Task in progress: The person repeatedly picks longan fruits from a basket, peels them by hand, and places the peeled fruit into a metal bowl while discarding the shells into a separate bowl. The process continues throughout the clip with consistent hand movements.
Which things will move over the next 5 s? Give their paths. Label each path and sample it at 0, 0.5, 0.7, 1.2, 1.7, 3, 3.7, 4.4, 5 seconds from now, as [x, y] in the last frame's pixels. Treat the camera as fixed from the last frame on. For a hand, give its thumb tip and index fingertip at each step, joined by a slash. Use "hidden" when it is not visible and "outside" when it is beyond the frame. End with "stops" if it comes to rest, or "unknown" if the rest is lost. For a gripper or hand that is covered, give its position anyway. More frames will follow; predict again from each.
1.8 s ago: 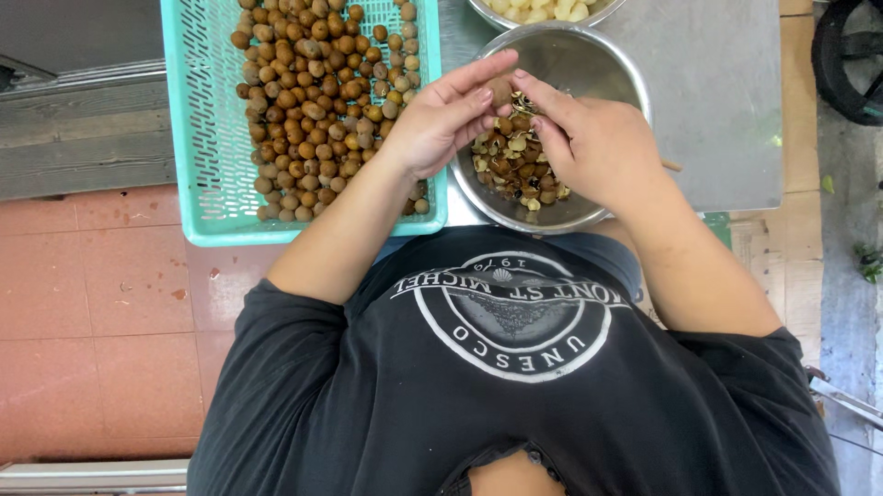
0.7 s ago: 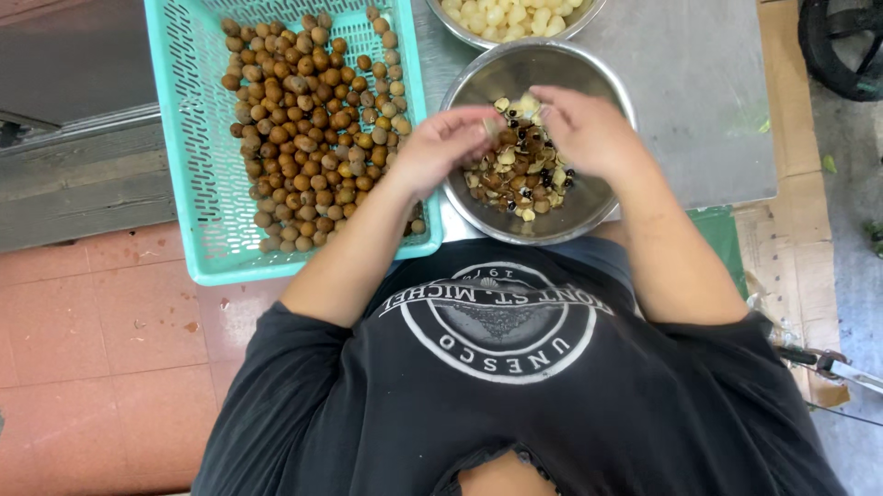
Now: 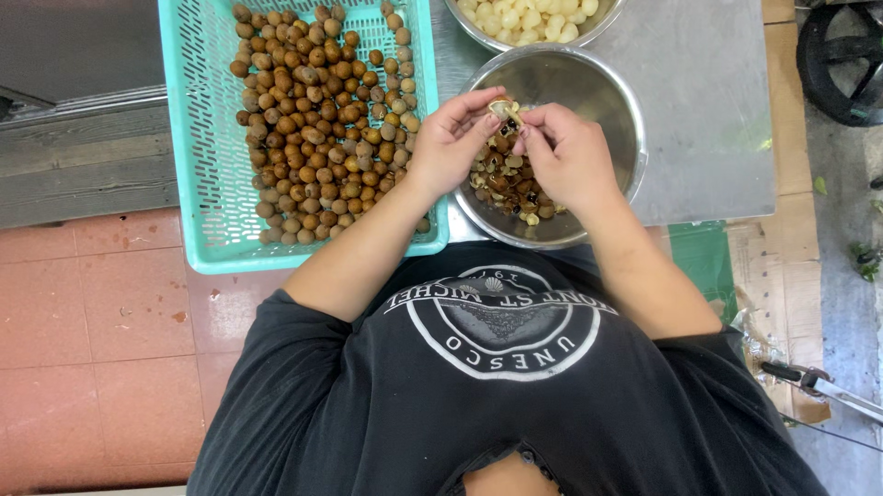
thin wooden-handled pitting tool: [521, 125] [572, 163] [531, 135] [578, 163] [522, 144] [558, 113] [531, 130] hidden hidden
longan fruit: [502, 112] [492, 137] [509, 126] [500, 140] [494, 139] [515, 126] [512, 111] [515, 132] [501, 144]
left hand: [498, 120]/[504, 89] [496, 103]/[499, 142] [499, 127]/[503, 118] [497, 119]/[489, 153] [493, 107]/[502, 155] [499, 122]/[515, 111] [499, 126]/[497, 98] [502, 133]/[510, 120] [485, 142]/[498, 126]
right hand: [524, 131]/[519, 123] [515, 147]/[528, 144] [527, 139]/[536, 135] [517, 157]/[521, 153] [528, 150]/[520, 169] [534, 119]/[529, 120] [531, 142]/[525, 89] [556, 155]/[526, 114] [537, 158]/[512, 125]

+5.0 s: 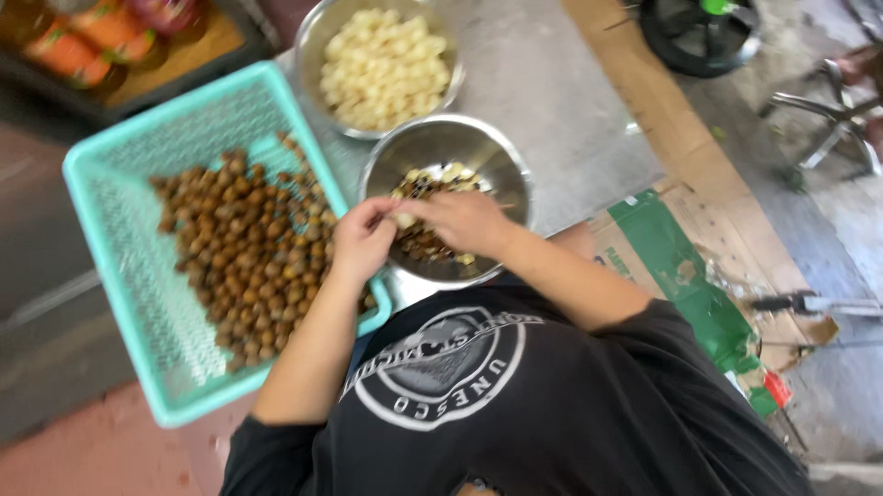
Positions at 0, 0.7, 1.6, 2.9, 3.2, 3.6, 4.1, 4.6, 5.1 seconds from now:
thin wooden-handled pitting tool: hidden hidden [410, 102] hidden hidden [476, 241] [465, 231] [426, 213] [392, 198]
longan fruit: hidden hidden hidden hidden [324, 223] [346, 220] [358, 215] [366, 212] [383, 221]
left hand: [393, 219]/[399, 202] [395, 211]/[400, 197] [334, 220]/[328, 205] [296, 237]/[289, 221] [316, 237]/[323, 204] [340, 217]/[356, 198] [353, 214]/[361, 202] [356, 218]/[370, 201] [369, 214]/[382, 209]
right hand: [435, 219]/[398, 203] [411, 207]/[385, 192] [415, 102]/[413, 87] [399, 240]/[379, 229] [370, 245]/[341, 225] [376, 238]/[337, 214] [382, 229]/[350, 208] [401, 201]/[386, 179] [377, 205]/[376, 202]

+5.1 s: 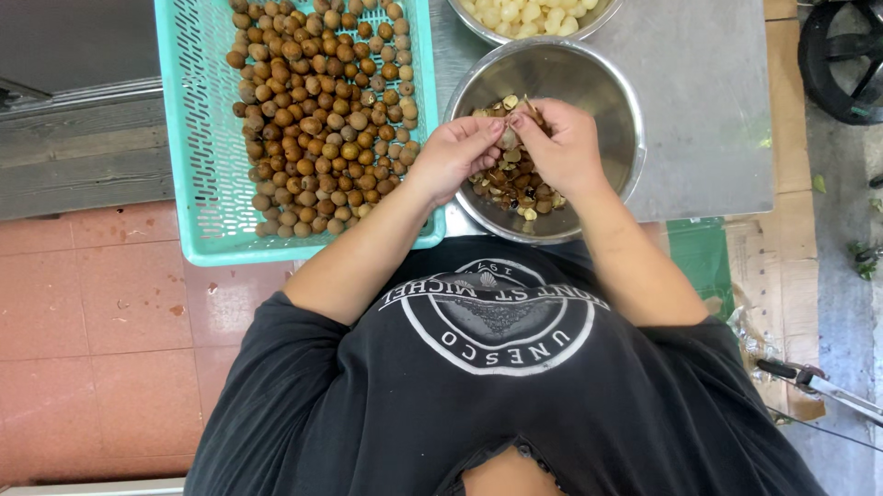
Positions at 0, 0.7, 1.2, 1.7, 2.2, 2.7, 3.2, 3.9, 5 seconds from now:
thin wooden-handled pitting tool: [535, 116] [515, 129] [510, 124] [568, 165] [583, 155] [513, 154] [518, 142] [528, 113] hidden
longan fruit: [508, 138] [495, 110] [492, 112] [493, 130] [502, 133] [500, 151] [494, 132] [516, 107] [508, 117]
left hand: [495, 124]/[506, 124] [483, 118]/[494, 91] [488, 125]/[491, 97] [487, 107]/[491, 125] [500, 114]/[495, 132] [500, 130]/[494, 160] [492, 103]/[486, 154] [496, 132]/[507, 104] [498, 119]/[504, 101]
right hand: [516, 118]/[514, 114] [518, 139]/[519, 128] [510, 131]/[508, 127] [507, 146]/[518, 146] [522, 144]/[527, 138] [518, 159]/[514, 176] [528, 141]/[518, 158] [517, 119]/[519, 111] [510, 125]/[497, 90]

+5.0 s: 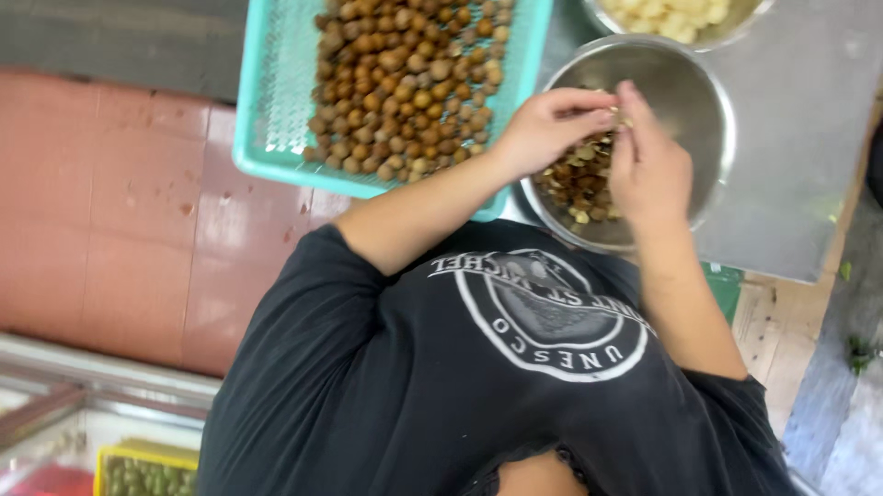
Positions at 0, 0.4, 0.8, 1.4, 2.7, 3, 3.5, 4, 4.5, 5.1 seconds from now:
thin wooden-handled pitting tool: hidden hidden hidden hidden [772, 215] [749, 207] [683, 163] [629, 126] [675, 180] [702, 175]
longan fruit: [620, 118] [605, 112] [632, 98] hidden hidden hidden hidden hidden hidden hidden
longan fruit: hidden hidden hidden hidden [614, 108] [608, 109] [601, 161] [617, 102] [610, 121] [618, 121]
left hand: [603, 118]/[614, 100] [593, 114]/[601, 93] [571, 114]/[592, 99] [432, 93]/[432, 71] [600, 109]/[617, 96] [598, 112]/[610, 102] [599, 147]/[612, 139] [606, 117]/[623, 80] [605, 116]/[612, 112] [620, 123]/[617, 123]
right hand: [623, 128]/[626, 87] [608, 130]/[605, 90] [648, 99]/[660, 64] [645, 91]/[641, 67] [641, 147]/[633, 101] [632, 140]/[626, 105] [661, 119]/[661, 94] [638, 140]/[635, 129] [627, 144]/[636, 139] [641, 146]/[651, 143]

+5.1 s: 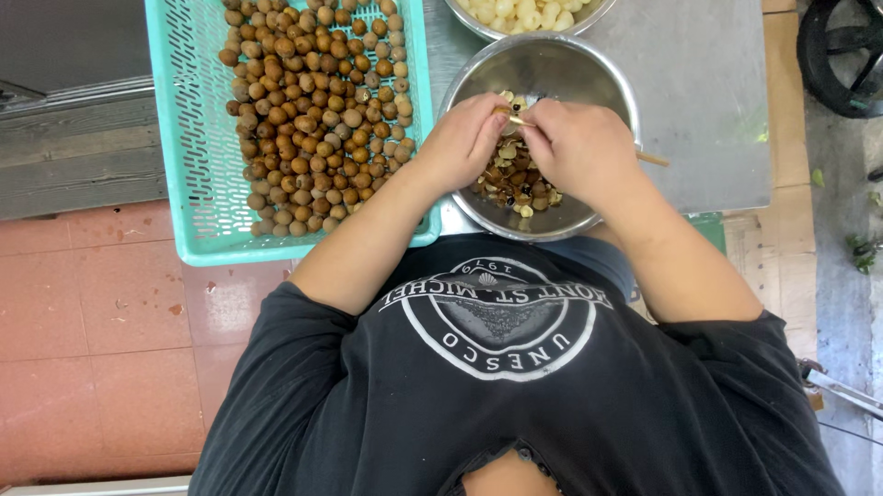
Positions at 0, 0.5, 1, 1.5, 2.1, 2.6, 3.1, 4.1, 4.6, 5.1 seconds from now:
thin wooden-handled pitting tool: [586, 141] [519, 144] [517, 129] [528, 111] [534, 98] [539, 87] [564, 109] [620, 159] [602, 143] [599, 157]
longan fruit: [502, 114] [504, 144] [498, 124] [509, 109] [502, 89] [505, 115] [496, 101] [503, 133] [501, 128] [499, 103]
left hand: [502, 116]/[504, 116] [504, 119]/[488, 149] [494, 97]/[500, 134] [498, 123]/[515, 93] [492, 106]/[493, 71] [491, 116]/[503, 97] [486, 112]/[486, 93] [491, 125]/[498, 119] [492, 124]/[502, 120] [497, 114]/[507, 90]
right hand: [525, 131]/[533, 126] [522, 149]/[518, 157] [523, 136]/[517, 155] [517, 116]/[519, 105] [518, 137]/[526, 112] [522, 107]/[521, 111] [533, 133]/[525, 92] [530, 138]/[500, 111] [527, 129]/[498, 106] [523, 114]/[498, 77]

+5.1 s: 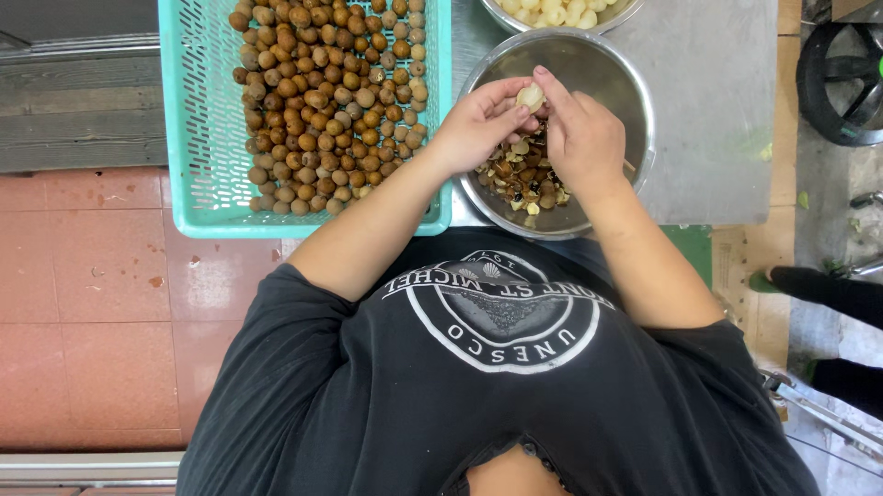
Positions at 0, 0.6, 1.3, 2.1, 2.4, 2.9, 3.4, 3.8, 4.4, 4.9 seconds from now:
thin wooden-handled pitting tool: [628, 165] hidden hidden [580, 91] [592, 102] [613, 129] [641, 164] [669, 200] [633, 193] hidden
longan fruit: hidden hidden hidden hidden hidden hidden [450, 97] [503, 124] [503, 131] [506, 141]
left hand: [526, 110]/[538, 85] [514, 96]/[530, 82] [519, 132]/[514, 94] unknown

